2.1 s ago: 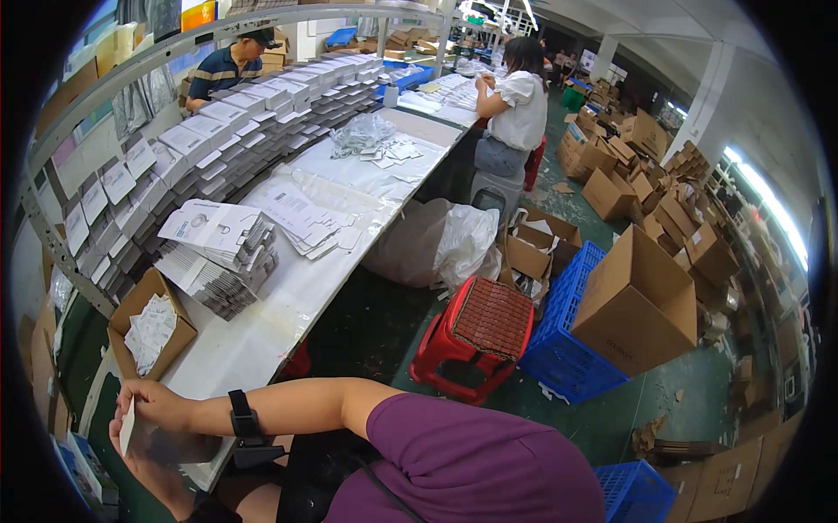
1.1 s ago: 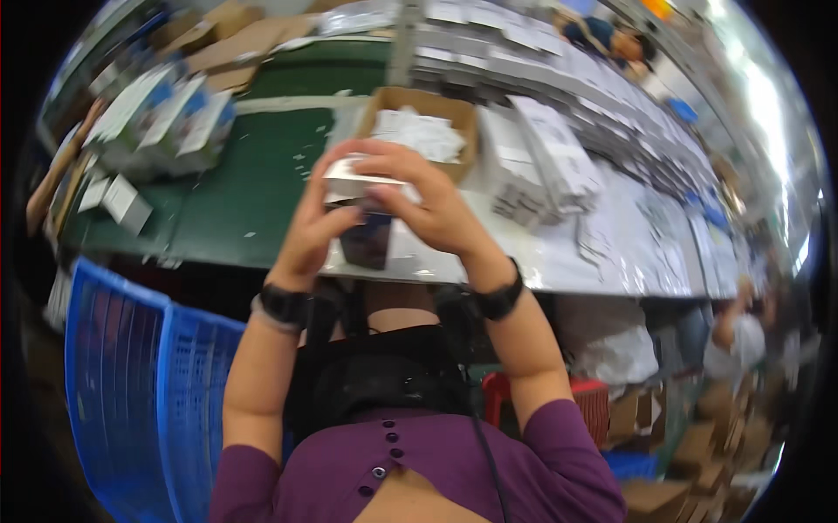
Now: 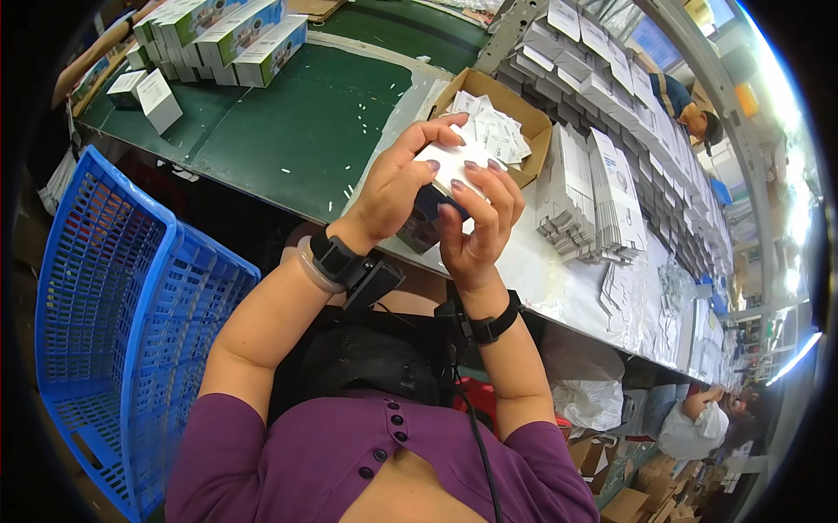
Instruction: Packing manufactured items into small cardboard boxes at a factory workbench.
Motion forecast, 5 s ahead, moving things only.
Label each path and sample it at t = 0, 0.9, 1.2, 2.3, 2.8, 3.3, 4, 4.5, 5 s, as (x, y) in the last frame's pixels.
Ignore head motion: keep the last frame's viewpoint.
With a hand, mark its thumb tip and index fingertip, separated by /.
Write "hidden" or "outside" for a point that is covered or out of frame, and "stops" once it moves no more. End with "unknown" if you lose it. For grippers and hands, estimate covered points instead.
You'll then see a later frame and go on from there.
left hand: (430, 161)/(455, 137) (430, 160)/(442, 119) (437, 174)/(452, 125) (440, 167)/(453, 125) (441, 170)/(450, 125) (435, 172)/(447, 127) (422, 181)/(442, 125) (423, 181)/(443, 127) (408, 181)/(433, 121)
right hand: (442, 202)/(457, 187) (430, 208)/(448, 130) (433, 213)/(460, 130) (439, 204)/(455, 135) (437, 205)/(453, 137) (434, 210)/(446, 141) (438, 208)/(448, 144) (436, 204)/(444, 149) (438, 204)/(442, 152)

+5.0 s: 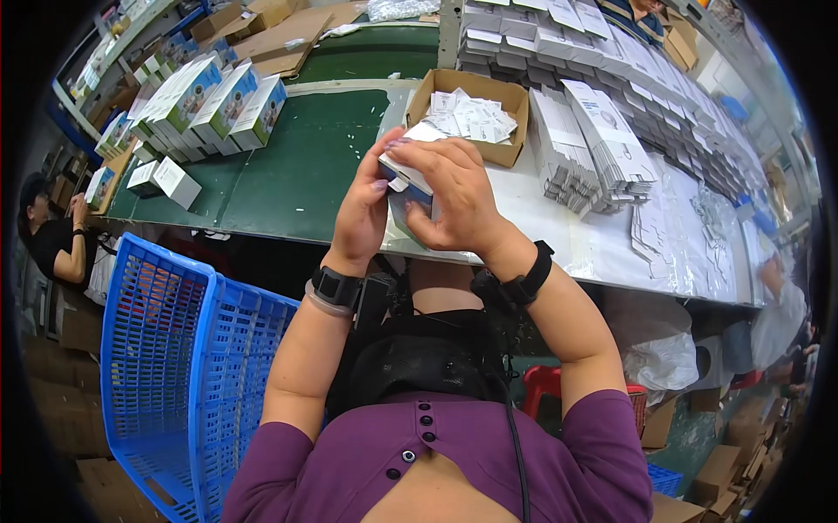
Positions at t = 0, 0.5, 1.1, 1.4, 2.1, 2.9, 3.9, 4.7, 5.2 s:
blue and white product box: (409, 183) (412, 186) (410, 184) (410, 183) (435, 195) (347, 190) (218, 178) (185, 167) (182, 172)
left hand: (385, 186)/(396, 130) (399, 170)/(399, 133) (394, 171)/(398, 129) (394, 172)/(396, 129) (419, 210)/(409, 152) (297, 196)/(275, 185) (328, 224)/(320, 208) (327, 224)/(317, 209) (317, 226)/(315, 216)
right hand: (419, 198)/(398, 153) (418, 199)/(397, 155) (418, 196)/(397, 151) (416, 197)/(396, 153) (453, 201)/(442, 163) (396, 214)/(408, 164) (234, 189)/(257, 153) (211, 195)/(206, 165) (267, 145)/(253, 117)

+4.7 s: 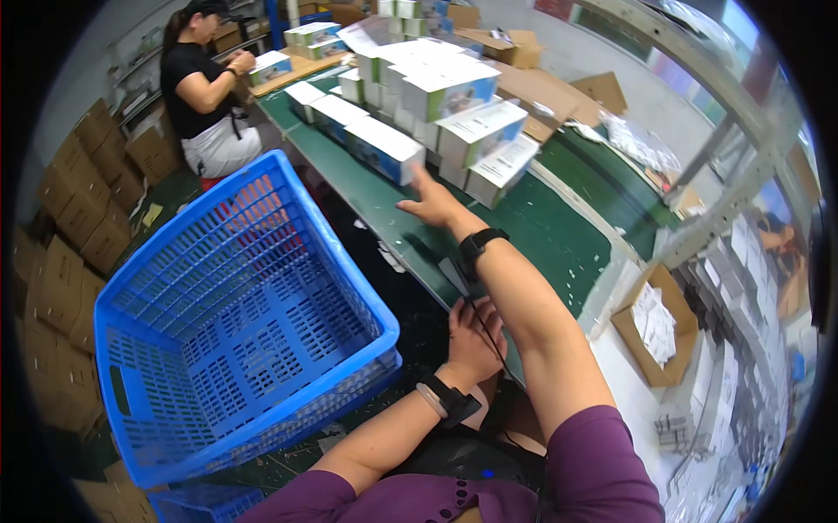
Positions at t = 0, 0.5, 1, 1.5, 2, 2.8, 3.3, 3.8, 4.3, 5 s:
blue and white product box: (504, 169) (498, 169) (528, 271) (538, 315) (544, 377) (563, 374) (549, 353) (548, 343) (547, 346) (534, 339)
inner tray with white device: hidden hidden hidden hidden hidden (593, 388) (590, 388) (594, 393) (577, 377) (580, 377)
left hand: (498, 334)/(500, 315) (492, 332)/(497, 323) (492, 327)/(472, 295) (501, 336)/(477, 295) (472, 318)/(493, 309) (544, 356)/(546, 310) (513, 370)/(552, 320) (514, 351)/(555, 306) (532, 365)/(559, 316) (573, 358)/(577, 331)
right hand: (393, 201)/(407, 166) (480, 201)/(485, 164) (510, 312)/(514, 269) (588, 380)/(592, 357) (611, 382)/(607, 366) (595, 384)/(589, 394) (623, 408)/(615, 417) (623, 424)/(622, 425) (610, 394)/(605, 399) (667, 348)/(670, 337)

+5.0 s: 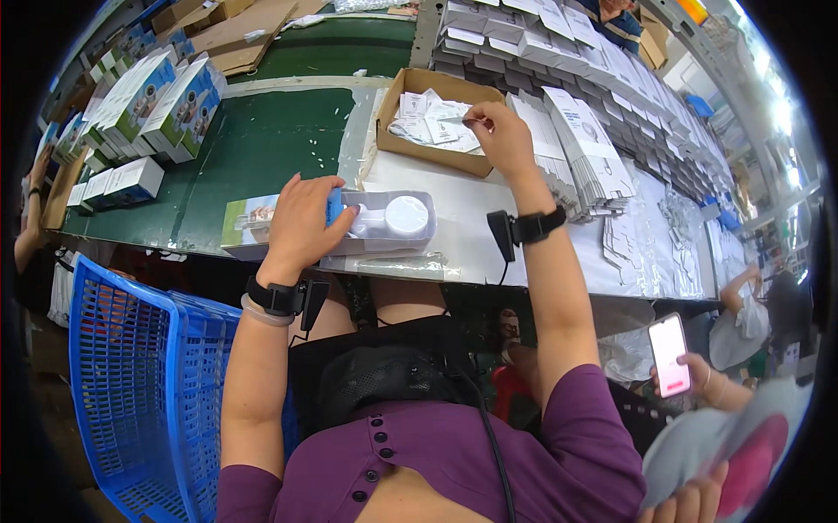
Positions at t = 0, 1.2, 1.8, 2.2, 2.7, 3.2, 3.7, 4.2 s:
small white packet: (456, 120) (377, 197) (376, 197) (378, 196) (365, 194) hidden hidden hidden
left hand: (351, 210)/(338, 184) (345, 203)/(337, 184) (346, 201)/(337, 182) (345, 201)/(337, 182) (345, 199)/(336, 182) (344, 234)/(328, 176) (339, 247)/(329, 182) (359, 247)/(333, 172)
right hand: (476, 135)/(471, 123) (403, 196)/(396, 185) (407, 192)/(399, 187) (409, 195)/(405, 191) (383, 189)/(384, 183) (416, 239)/(416, 175) (404, 243)/(406, 177) (389, 252)/(393, 178)

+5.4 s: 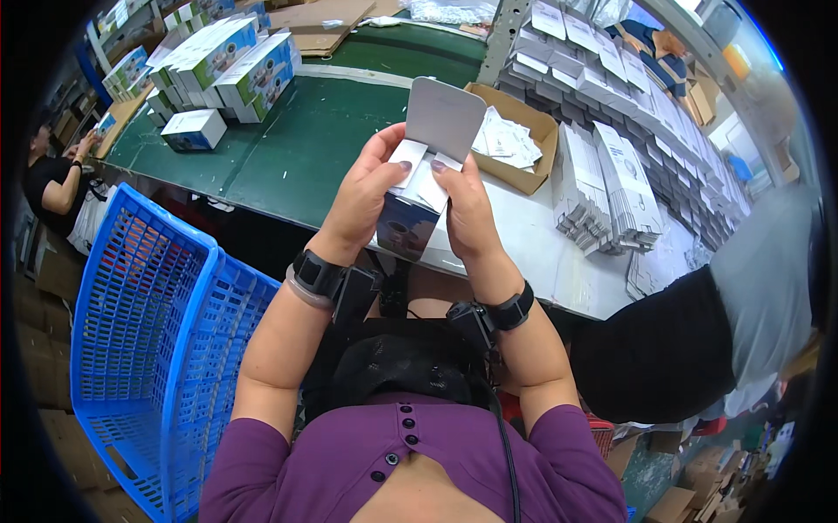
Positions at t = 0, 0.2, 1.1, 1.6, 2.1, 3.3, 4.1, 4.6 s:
blue and white product box: (416, 196) (418, 197) (418, 202) (418, 200) (418, 201) (413, 211) (405, 213) (402, 222)
left hand: (401, 160)/(411, 129) (402, 166)/(407, 129) (424, 140)/(415, 129) (423, 147)/(415, 132) (400, 162)/(413, 125) (404, 160)/(409, 151) (394, 158)/(399, 149) (387, 183)/(408, 161)
right hand: (442, 163)/(431, 137) (438, 163)/(434, 133) (468, 127)/(441, 122) (436, 131)/(428, 127) (456, 171)/(443, 140) (438, 170)/(428, 152) (416, 202)/(404, 170) (418, 211)/(405, 184)

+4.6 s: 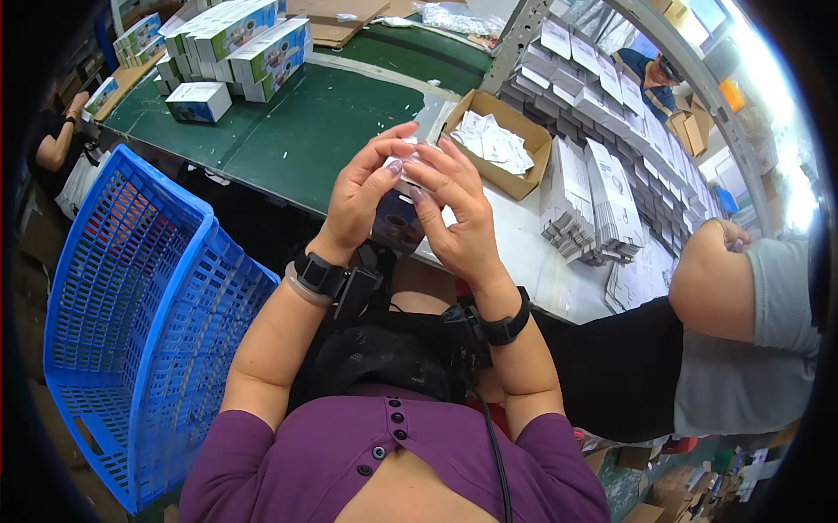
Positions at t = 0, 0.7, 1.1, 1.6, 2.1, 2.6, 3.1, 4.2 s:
blue and white product box: (402, 205) (410, 200) (410, 198) (412, 197) (412, 196) (422, 192) (383, 163) (186, 102)
left hand: (392, 167)/(414, 149) (390, 166)/(407, 131) (398, 182)/(404, 141) (412, 164)/(417, 136) (412, 174)/(416, 136) (421, 216)/(433, 161) (383, 193)/(373, 142) (344, 188)/(336, 183)
right hand: (418, 197)/(410, 169) (420, 198)/(410, 158) (405, 201)/(402, 138) (407, 199)/(412, 133) (404, 205)/(405, 144) (426, 205)/(434, 140) (415, 199)/(432, 152) (216, 126)/(227, 110)

